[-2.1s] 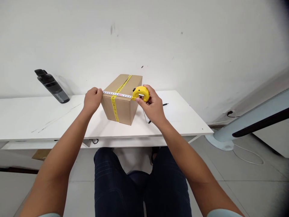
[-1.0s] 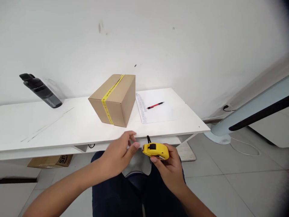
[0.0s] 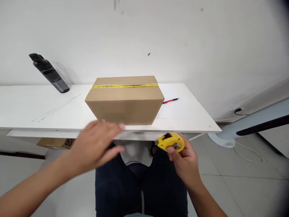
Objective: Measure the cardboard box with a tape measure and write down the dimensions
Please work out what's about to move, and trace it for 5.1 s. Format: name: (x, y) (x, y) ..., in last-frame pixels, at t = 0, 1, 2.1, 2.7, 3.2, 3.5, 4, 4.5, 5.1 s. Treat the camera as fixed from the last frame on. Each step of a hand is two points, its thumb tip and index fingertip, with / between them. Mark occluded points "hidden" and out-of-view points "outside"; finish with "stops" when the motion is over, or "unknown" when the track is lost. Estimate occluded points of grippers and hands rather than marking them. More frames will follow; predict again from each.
cardboard box with yellow tape: (125, 99) (125, 99) (125, 99) (125, 99) (125, 99) (125, 99) (122, 101) (122, 107) (126, 94)
yellow tape measure: (171, 142) (181, 87) (176, 89) (166, 124) (152, 138) (147, 135) (157, 138) (131, 173) (134, 144)
left hand: (122, 146)/(128, 126) (77, 101)/(80, 98) (95, 105)/(92, 96) (118, 130)/(121, 126) (131, 145)/(132, 135) (108, 125)/(98, 117) (95, 130)/(87, 114) (90, 103)/(81, 97) (128, 158)/(125, 146)
right hand: (166, 146)/(171, 136) (183, 92)/(189, 74) (179, 94)/(180, 78) (168, 131)/(173, 113) (152, 142)/(161, 121) (147, 135)/(154, 121) (157, 140)/(166, 114) (133, 183)/(129, 142) (137, 149)/(136, 129)

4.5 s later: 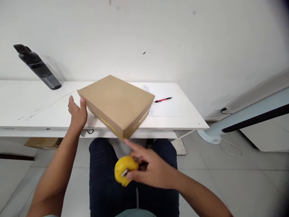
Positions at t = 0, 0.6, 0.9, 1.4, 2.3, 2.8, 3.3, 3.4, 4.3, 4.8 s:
cardboard box with yellow tape: (116, 105) (120, 92) stops
yellow tape measure: (126, 170) (129, 141) (131, 129) (154, 85) (155, 87) (156, 86) (146, 140) (146, 142) (169, 125) (164, 125)
red and black pen: (163, 99) (163, 99) (163, 99) (163, 99) (163, 99) (163, 99) (163, 99) (163, 99) (156, 105) (159, 96)
left hand: (83, 101)/(73, 95) (122, 155)/(120, 143) (112, 142)/(117, 145) (107, 123)/(111, 119) (112, 127)/(112, 121) (102, 107)/(104, 102) (137, 150)/(135, 143) (143, 154)/(136, 139) (173, 135)/(175, 120) (168, 133)/(172, 121)
right hand: (128, 180)/(123, 140) (132, 146)/(130, 127) (135, 136)/(135, 117) (160, 82)/(159, 73) (161, 86)/(159, 78) (163, 85)/(162, 76) (155, 137)/(151, 131) (152, 136)/(148, 132) (162, 102)/(158, 102) (157, 89)/(153, 102)

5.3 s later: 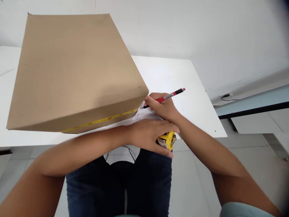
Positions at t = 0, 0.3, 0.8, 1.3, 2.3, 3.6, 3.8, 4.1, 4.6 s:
yellow tape measure: (167, 140) (167, 140) (167, 140) (167, 141) (167, 141) (165, 140) (164, 140) outside outside
red and black pen: (164, 98) (164, 98) (165, 98) (166, 97) (168, 96) (171, 92) (158, 90) (157, 90) (164, 86)
left hand: (174, 158)/(179, 135) (175, 158)/(179, 134) (175, 158)/(179, 134) (175, 158)/(179, 134) (174, 159)/(179, 135) (173, 160)/(177, 134) (172, 161)/(175, 133) outside/(191, 212) outside/(118, 205)
right hand: (141, 95)/(146, 107) (140, 96)/(146, 108) (143, 96)/(148, 108) (144, 95)/(149, 107) (146, 95)/(151, 107) (159, 84)/(156, 88) (165, 89)/(161, 83) (169, 88)/(165, 83) outside/(105, 205)

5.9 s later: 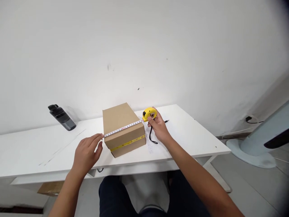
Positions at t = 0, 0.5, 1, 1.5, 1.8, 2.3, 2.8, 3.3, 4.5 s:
cardboard box with yellow tape: (123, 129) (123, 129) (123, 129) (123, 129) (123, 129) (123, 129) (123, 129) (123, 129) (115, 134)
yellow tape measure: (150, 114) (148, 115) (148, 115) (149, 115) (150, 115) (151, 115) (150, 117) (153, 153) (161, 132)
left hand: (100, 141)/(104, 135) (105, 143)/(104, 136) (106, 142)/(105, 136) (107, 142)/(105, 136) (108, 142)/(106, 136) (108, 142)/(107, 136) (105, 141)/(105, 140) (144, 166)/(143, 166) (112, 150)/(113, 142)
right hand: (148, 116)/(149, 107) (146, 118)/(147, 109) (146, 118)/(146, 112) (147, 118)/(148, 112) (148, 118)/(148, 112) (148, 118)/(149, 111) (149, 120)/(151, 116) (151, 159)/(153, 145) (160, 135)/(160, 133)

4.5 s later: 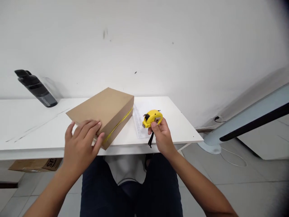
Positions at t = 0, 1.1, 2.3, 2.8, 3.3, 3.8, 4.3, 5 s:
cardboard box with yellow tape: (104, 116) (108, 110) stops
yellow tape measure: (153, 118) (139, 98) (138, 102) (138, 102) (141, 103) (144, 105) (139, 128) (136, 132)
left hand: (99, 132)/(102, 123) (63, 130)/(59, 126) (70, 133)/(67, 125) (69, 133)/(67, 125) (70, 123)/(70, 119) (74, 117)/(73, 112) (114, 138)/(115, 134) (126, 144)/(124, 139)
right hand: (152, 121)/(151, 120) (138, 102)/(139, 100) (138, 105)/(139, 103) (138, 105)/(139, 102) (139, 106)/(141, 102) (140, 109)/(144, 103) (133, 137)/(140, 122) (130, 141)/(137, 128)

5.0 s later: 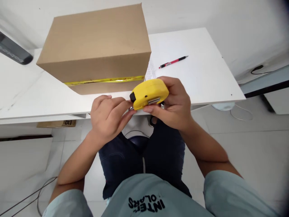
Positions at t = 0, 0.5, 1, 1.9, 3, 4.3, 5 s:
yellow tape measure: (149, 93) (158, 96) (164, 88) (161, 77) (189, 67) (180, 71) (177, 71)
left hand: (133, 111)/(131, 104) (140, 113)/(137, 106) (146, 115)/(142, 101) (145, 112)/(147, 97) (105, 76)/(91, 54) (101, 72)/(85, 53) (97, 72)/(82, 58)
right hand: (142, 109)/(152, 87) (151, 107)/(157, 82) (154, 111)/(163, 84) (157, 95)/(164, 76) (188, 67)/(189, 73) (178, 70)/(183, 76) (176, 70)/(179, 74)

